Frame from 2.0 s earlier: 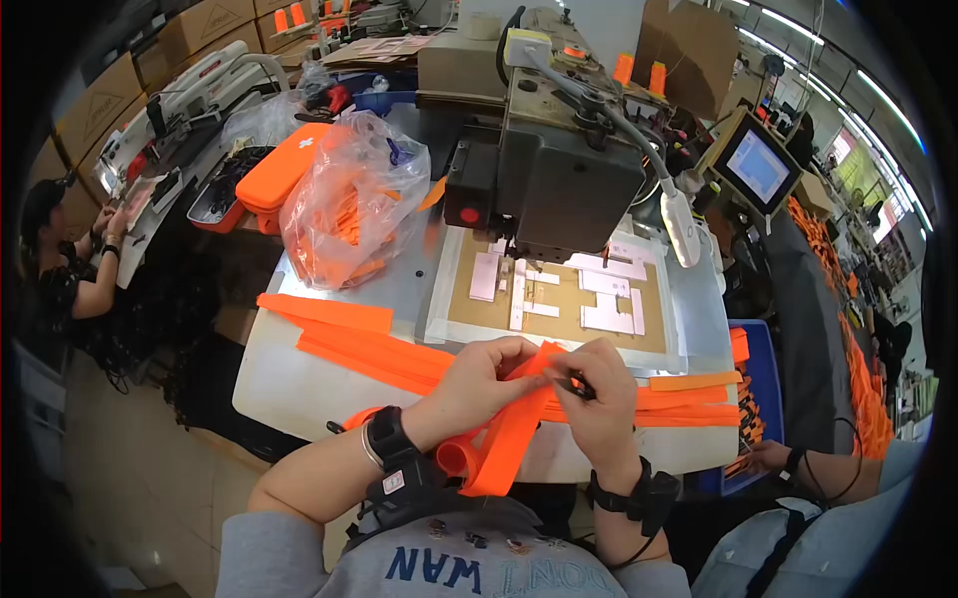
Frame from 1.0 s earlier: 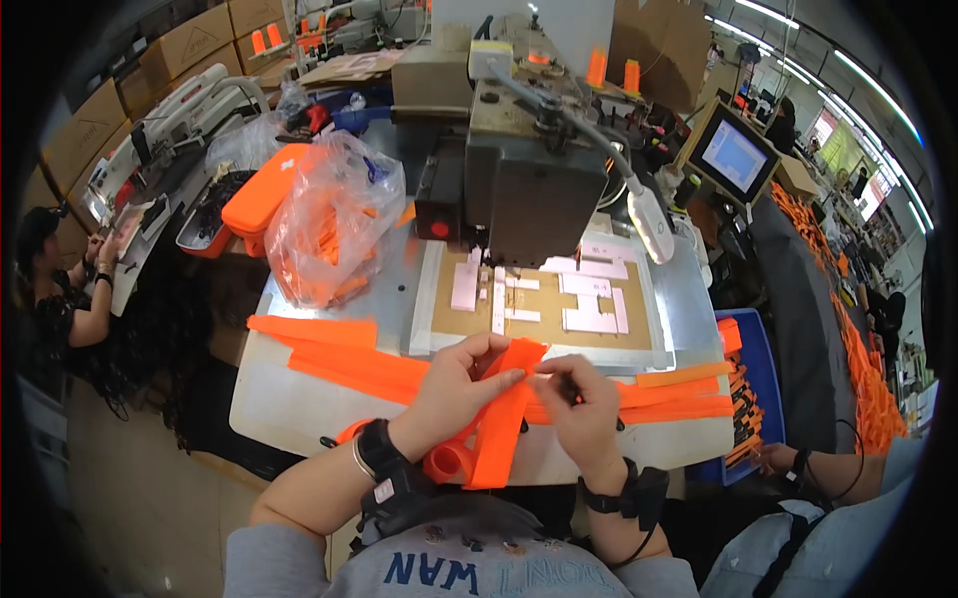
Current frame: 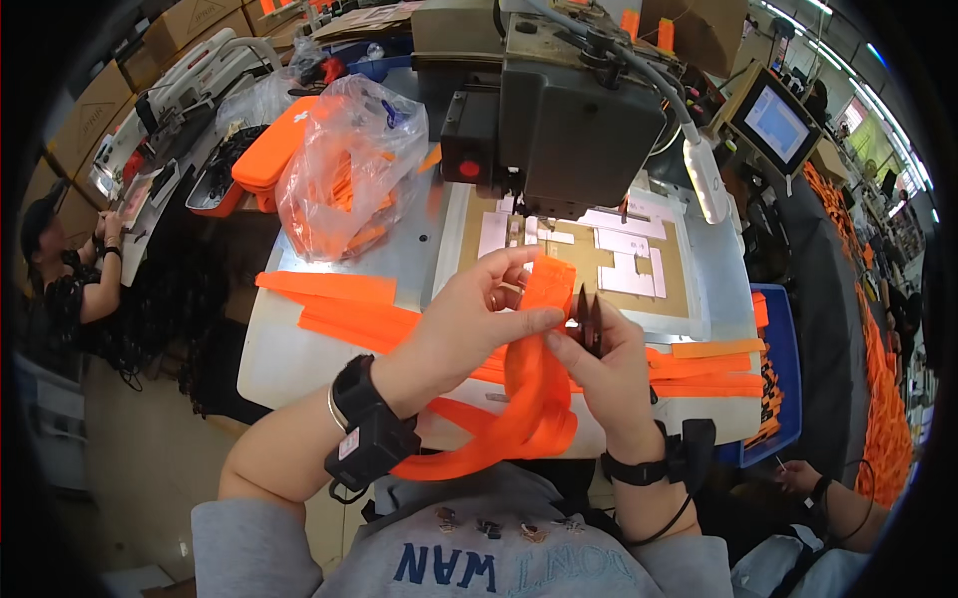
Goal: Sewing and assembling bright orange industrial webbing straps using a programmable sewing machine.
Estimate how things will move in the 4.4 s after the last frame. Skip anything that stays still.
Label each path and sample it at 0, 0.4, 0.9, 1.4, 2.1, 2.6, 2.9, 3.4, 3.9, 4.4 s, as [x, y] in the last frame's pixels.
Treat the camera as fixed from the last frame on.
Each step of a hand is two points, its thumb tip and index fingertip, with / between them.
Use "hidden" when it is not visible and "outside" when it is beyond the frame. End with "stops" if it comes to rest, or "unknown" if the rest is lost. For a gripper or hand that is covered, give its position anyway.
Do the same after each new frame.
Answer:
orange zipper strap with black label tab: [531, 366] [533, 349] [537, 356] [537, 378] [552, 369] [543, 373] [539, 375] [533, 382] [529, 380] [592, 366]
black thread snips: [590, 321] [611, 300] [732, 290] [737, 301] [744, 316] stops
left hand: [551, 312]/[546, 257] [550, 299]/[552, 288] [541, 311]/[557, 296] [552, 329]/[554, 320] [578, 319]/[584, 289] [552, 298]/[556, 274] [550, 292]/[561, 264] [530, 298]/[545, 274] [521, 289]/[533, 272] [533, 270]/[535, 255]
right hand: [544, 335]/[548, 299] [558, 309]/[559, 295] [719, 305]/[732, 283] [729, 304]/[743, 298] [607, 296]/[612, 284] [599, 319]/[605, 310] [574, 336]/[578, 327] [560, 332]/[569, 284] [568, 350]/[576, 341] [704, 287]/[700, 288]

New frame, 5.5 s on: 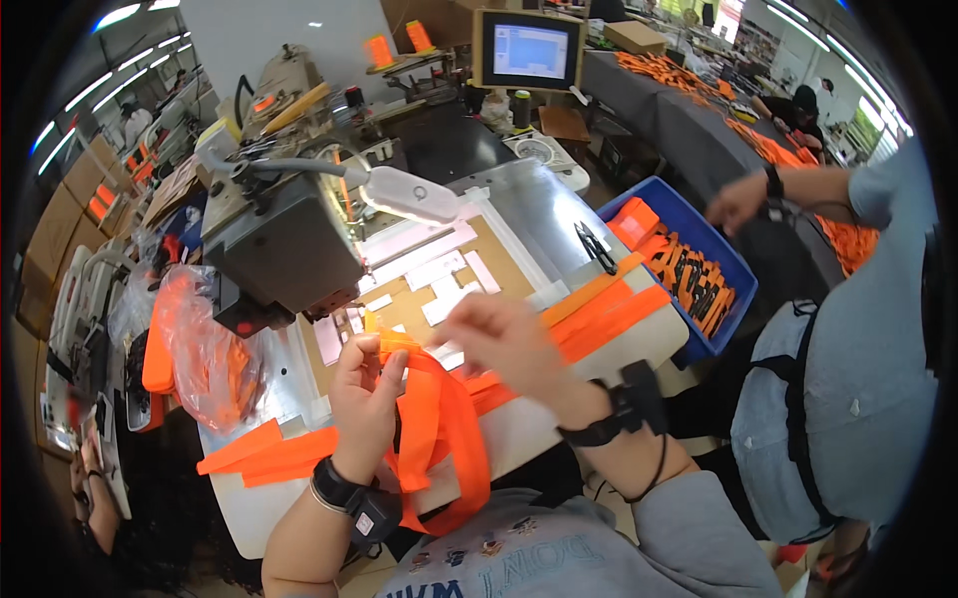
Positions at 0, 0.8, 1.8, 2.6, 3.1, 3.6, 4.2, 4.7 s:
orange zipper strap with black label tab: [434, 416] [422, 419] [435, 421] [432, 421] [421, 422] [420, 422] [414, 425] [430, 428]
black thread snips: [596, 248] [520, 287] [457, 331] [446, 334] [424, 347] [423, 348] [453, 335] [458, 339]
left hand: [399, 354]/[389, 341] [395, 351]/[402, 340] [415, 363]/[408, 358] [405, 361]/[401, 362] [392, 360]/[386, 361] [393, 362]/[384, 363] [392, 364]/[383, 365] [413, 369]/[406, 362]
right hand: [454, 321]/[457, 322] [533, 290]/[519, 275] [430, 351]/[432, 348] [424, 350]/[426, 338] [431, 358]/[421, 331] [432, 357]/[421, 334] [433, 350]/[436, 332] [429, 355]/[429, 353]

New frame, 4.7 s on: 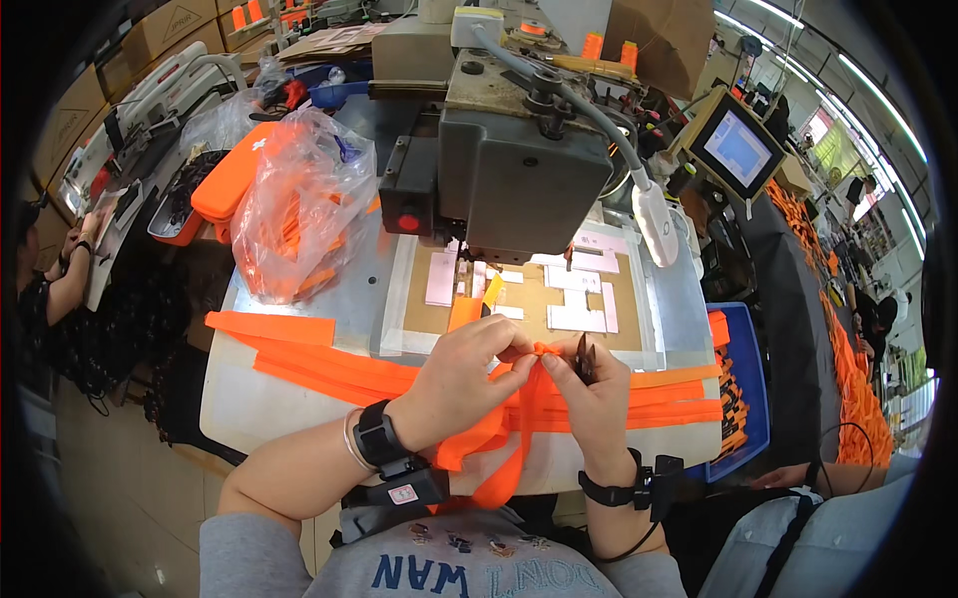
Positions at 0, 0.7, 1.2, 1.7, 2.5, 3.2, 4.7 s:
orange zipper strap with black label tab: [506, 422] [499, 410] [500, 411] [494, 416] [495, 421] [497, 413] [483, 419]
black thread snips: [582, 359] [548, 346] [549, 349] [541, 350] [576, 355] [574, 353] [548, 359]
left hand: [523, 360]/[523, 351] [510, 333]/[507, 335] [507, 339]/[503, 339] [504, 343]/[501, 338] [518, 358]/[515, 352] [517, 352]/[511, 349] [506, 343]/[501, 338]
right hand: [547, 356]/[545, 354] [540, 357]/[556, 324] [541, 358]/[559, 327] [539, 360]/[552, 332] [537, 358]/[541, 352] stops

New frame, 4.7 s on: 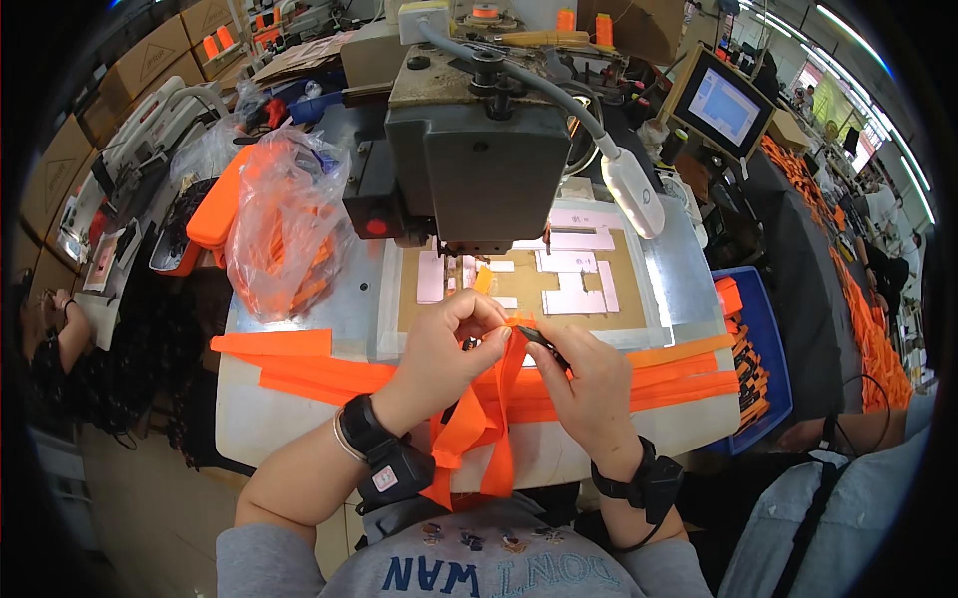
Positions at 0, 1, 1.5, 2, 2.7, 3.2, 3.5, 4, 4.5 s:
left hand: [500, 334]/[494, 329] [502, 340]/[495, 333] [513, 338]/[514, 339] [498, 320]/[501, 320] [501, 328]/[499, 326] [500, 323]/[501, 317] [498, 321]/[499, 316] [501, 329]/[505, 322] [501, 330]/[503, 329]

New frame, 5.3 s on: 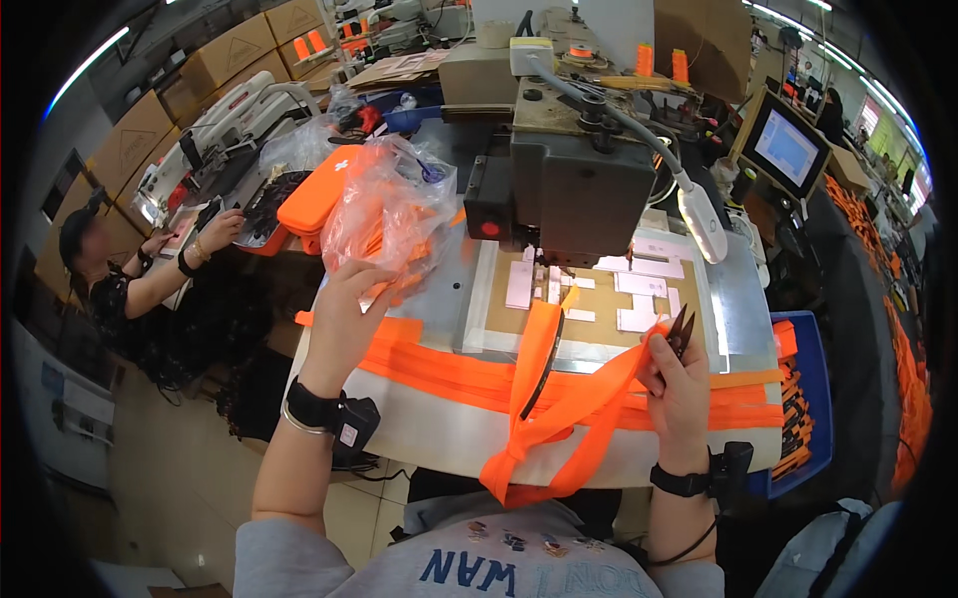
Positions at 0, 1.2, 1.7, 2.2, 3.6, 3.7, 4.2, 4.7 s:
black thread snips: [680, 333] [632, 387] [670, 359] [612, 352] [619, 358] [615, 355] [612, 360] [616, 366]
small orange webbing tab: [373, 295] [424, 316] stops
left hand: [387, 289]/[390, 276] [593, 370]/[601, 345] [592, 372]/[598, 337] [588, 373]/[596, 336] [589, 373]/[599, 341] [590, 371]/[599, 340] [580, 353]/[587, 339] [579, 355]/[584, 338]
right hand: [651, 334]/[649, 331] [611, 375]/[616, 350] [645, 365]/[661, 323] [616, 374]/[613, 332] [619, 371]/[616, 335] [616, 372]/[614, 334] [605, 371]/[604, 331] [603, 377]/[620, 342]

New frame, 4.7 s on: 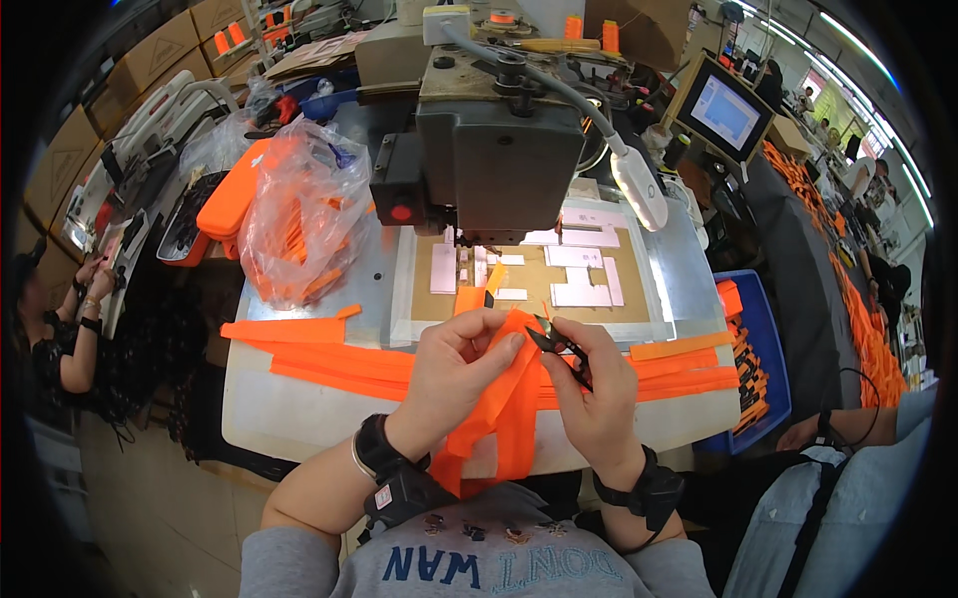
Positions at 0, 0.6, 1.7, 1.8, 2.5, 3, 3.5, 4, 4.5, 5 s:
orange zipper strap with black label tab: [504, 399] [499, 403] [501, 401] [500, 401] [490, 399] [496, 408] [496, 400] [512, 405] [606, 393] [650, 347]
black thread snips: [558, 347] [558, 348] [554, 348] [557, 350] [745, 339] [734, 301] hidden hidden hidden hidden
left hand: [517, 339]/[521, 320] [521, 351]/[531, 337] [519, 351]/[531, 333] [519, 350]/[531, 334] [483, 332]/[491, 313] [489, 340]/[494, 324] [496, 342]/[500, 328] [522, 331]/[529, 310] [497, 415]/[530, 377] [434, 371]/[453, 315]
right hand: [546, 359]/[559, 321] [552, 362]/[557, 333] [550, 360]/[554, 336] [551, 359]/[555, 335] [740, 340]/[747, 327] [734, 305]/[735, 300] [714, 295]/[700, 314] [610, 351]/[600, 335] [652, 342]/[632, 316] [734, 326]/[711, 327]

